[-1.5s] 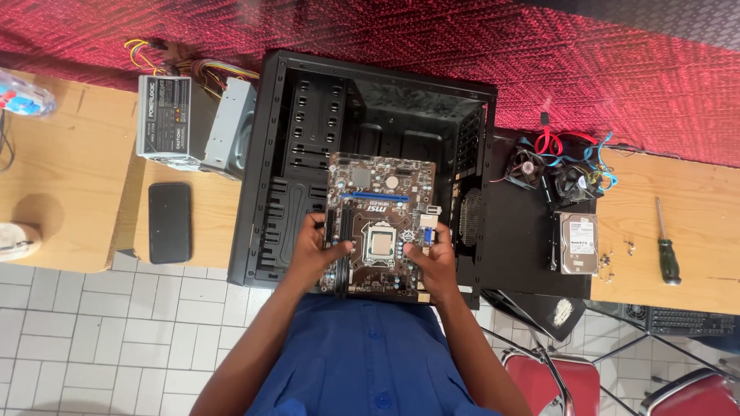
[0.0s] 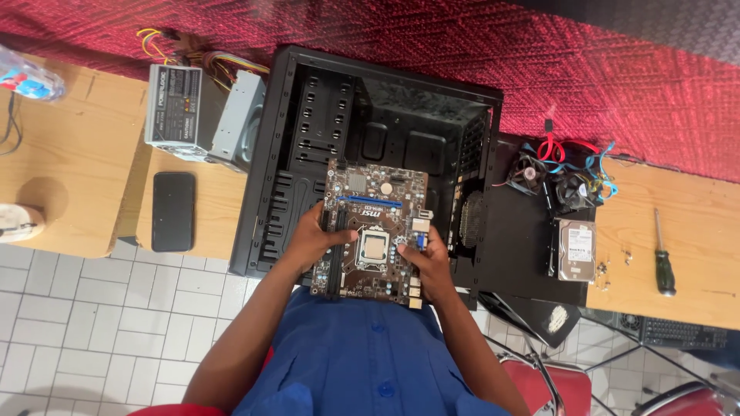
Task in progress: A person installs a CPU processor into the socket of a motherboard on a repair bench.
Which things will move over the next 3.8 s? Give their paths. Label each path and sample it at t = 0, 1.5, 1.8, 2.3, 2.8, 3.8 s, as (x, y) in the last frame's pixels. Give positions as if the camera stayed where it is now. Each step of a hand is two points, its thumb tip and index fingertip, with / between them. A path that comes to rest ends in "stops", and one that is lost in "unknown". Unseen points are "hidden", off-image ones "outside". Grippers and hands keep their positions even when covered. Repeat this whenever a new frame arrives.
brown MSI motherboard: (371, 233) (372, 229) (372, 230) (374, 229) (381, 228) (385, 226)
left hand: (349, 235)/(336, 207) (349, 238)/(338, 206) (349, 238)/(339, 206) (341, 239)/(331, 208) (331, 228)/(340, 203) (336, 216)/(346, 193)
right hand: (397, 246)/(410, 223) (398, 188)/(421, 172) (399, 188)/(422, 171) (428, 198)/(423, 199) (422, 238)/(424, 234) (430, 244)/(432, 228)

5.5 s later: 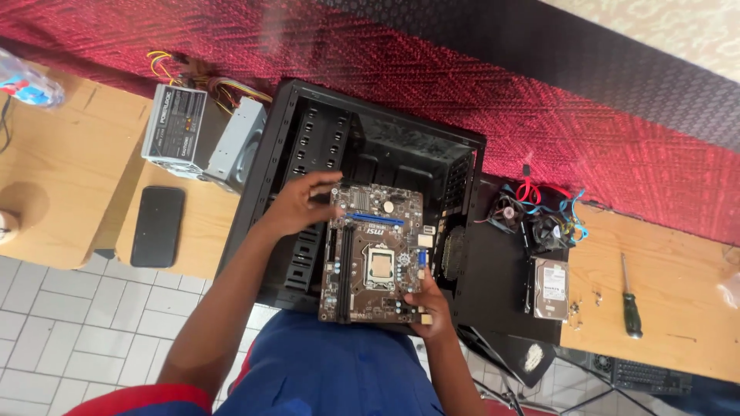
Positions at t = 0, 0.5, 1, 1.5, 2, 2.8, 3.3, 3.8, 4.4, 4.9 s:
brown MSI motherboard: (376, 254) (366, 215) (369, 258) (367, 256) (365, 256) (364, 258) (367, 258) (384, 248) (384, 243) (401, 252)
left hand: (337, 209)/(338, 169) (309, 192)/(314, 182) (317, 253)/(317, 222) (333, 254)/(319, 219) (325, 254)/(324, 225) (314, 256)/(310, 222) (314, 257)/(308, 223) (377, 258)/(314, 194) (377, 254)/(315, 191) (357, 254)/(332, 207)
right hand: (397, 316)/(405, 281) (428, 266)/(426, 255) (419, 268)/(427, 243) (414, 272)/(420, 245) (420, 272)/(421, 248) (410, 275)/(419, 246) (400, 273)/(412, 249) (414, 274)/(428, 254) (413, 272)/(430, 247) (433, 284)/(452, 261)

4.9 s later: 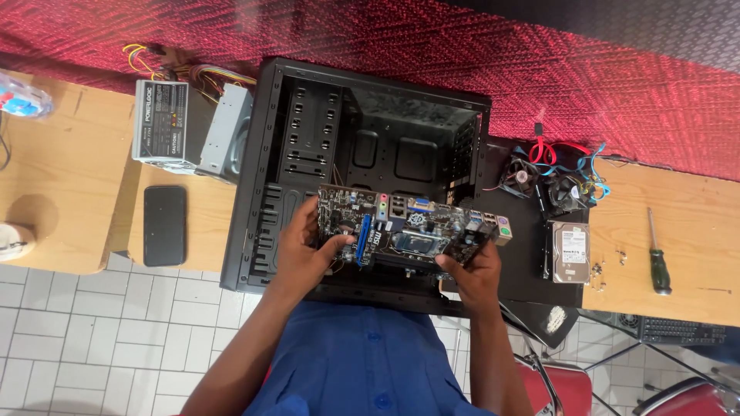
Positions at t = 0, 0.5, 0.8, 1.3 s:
brown MSI motherboard: (405, 233) (404, 233) (413, 225) (380, 219)
left hand: (357, 241)/(326, 195) (378, 243)/(327, 188) (347, 207)/(345, 170) (336, 228)/(332, 195)
right hand: (442, 262)/(462, 237) (440, 264)/(452, 253) (445, 252)/(466, 227) (434, 229)/(434, 217)

